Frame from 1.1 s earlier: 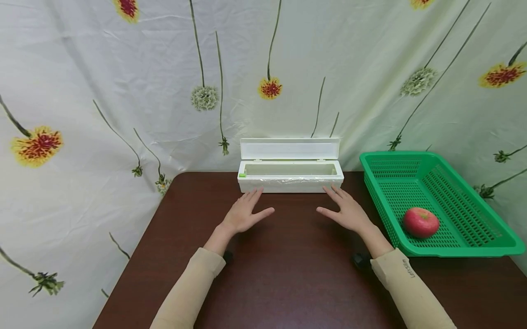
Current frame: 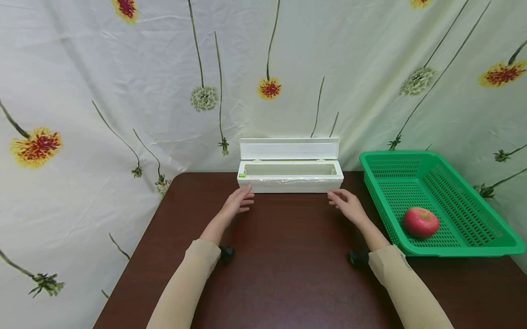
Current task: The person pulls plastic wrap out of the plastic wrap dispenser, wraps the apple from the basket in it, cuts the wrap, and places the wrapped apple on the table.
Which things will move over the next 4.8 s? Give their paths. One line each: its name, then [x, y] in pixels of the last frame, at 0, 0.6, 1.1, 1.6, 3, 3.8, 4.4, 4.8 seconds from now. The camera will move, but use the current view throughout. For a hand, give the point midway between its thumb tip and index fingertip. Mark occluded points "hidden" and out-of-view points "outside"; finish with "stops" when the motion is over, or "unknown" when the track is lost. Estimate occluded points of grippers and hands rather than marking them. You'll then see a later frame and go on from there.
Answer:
left hand: [241, 187] [240, 187] [241, 185] [242, 183] [237, 189] [236, 194] [236, 198] [236, 201]
right hand: [319, 191] [326, 186] [325, 180] [325, 179] [328, 190] [329, 196] [330, 199] [331, 201]

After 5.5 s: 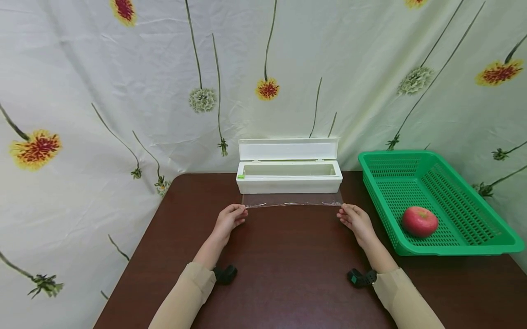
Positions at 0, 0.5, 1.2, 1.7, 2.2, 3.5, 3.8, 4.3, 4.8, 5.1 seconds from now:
clear plastic wrap sheet: [291, 192] [292, 194] [292, 197] [293, 199] [293, 199] [293, 204] [293, 205] [293, 207] stops
left hand: [235, 207] [235, 211] [235, 217] [235, 220] [234, 223] [233, 231] [233, 234] [233, 238] [232, 241] [231, 245]
right hand: [331, 205] [333, 208] [333, 214] [334, 217] [335, 220] [336, 230] [337, 232] [339, 236] [341, 241] [341, 243]

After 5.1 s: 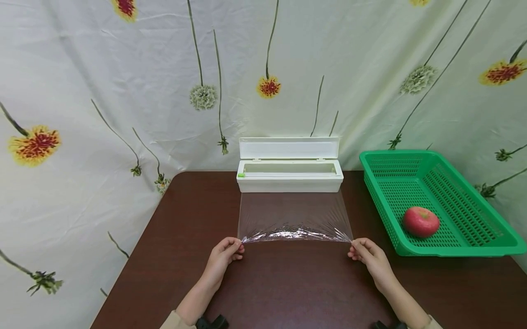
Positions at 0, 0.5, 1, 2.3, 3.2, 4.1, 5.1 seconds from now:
clear plastic wrap sheet: [293, 209] [294, 211] [294, 212] [294, 219] stops
left hand: [231, 243] [231, 246] [230, 251] [228, 263] [228, 265] [233, 254] [234, 245]
right hand: [341, 243] [343, 247] [345, 251] [349, 264] [348, 266] [342, 256] [337, 249]

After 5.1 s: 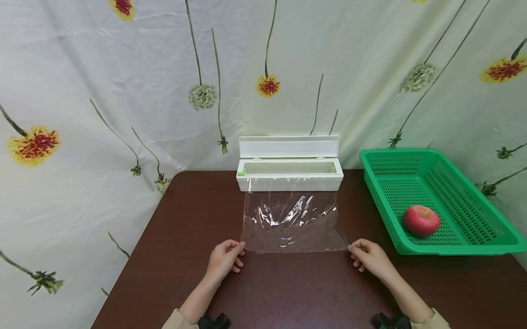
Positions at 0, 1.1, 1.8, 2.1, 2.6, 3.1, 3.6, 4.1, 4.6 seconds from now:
right hand: [337, 248] [349, 229] [369, 208] [380, 198] [401, 190] [414, 191] [410, 192] [411, 197] [411, 203]

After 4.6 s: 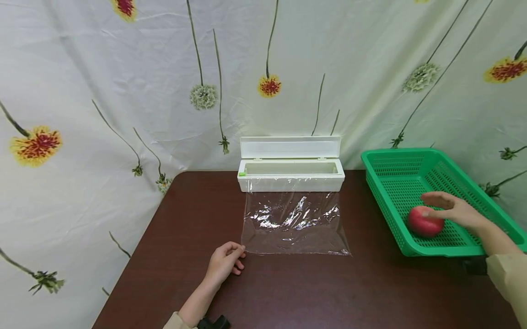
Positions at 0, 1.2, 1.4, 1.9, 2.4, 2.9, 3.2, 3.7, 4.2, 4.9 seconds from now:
red apple: [426, 221] [425, 221] [425, 221] [429, 215] [429, 210] [429, 208] [425, 204] [405, 201] [385, 196] [360, 192]
right hand: [413, 204] [408, 211] [408, 212] [411, 205] [411, 201] [409, 197] [405, 194] [387, 191] [367, 188] [342, 185]

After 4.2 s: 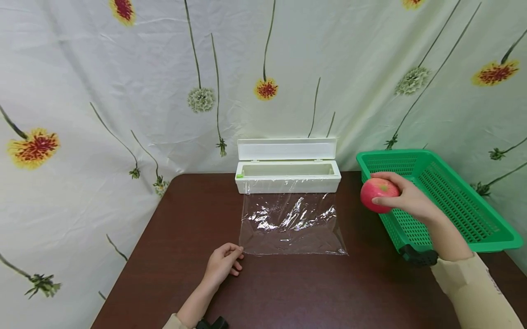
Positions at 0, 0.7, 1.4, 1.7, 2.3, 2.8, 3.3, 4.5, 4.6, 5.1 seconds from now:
red apple: [380, 195] [356, 191] [332, 194] [323, 196] [307, 201] [299, 210] [295, 215] stops
right hand: [362, 188] [338, 185] [314, 188] [306, 190] [291, 196] [282, 204] [278, 210] stops

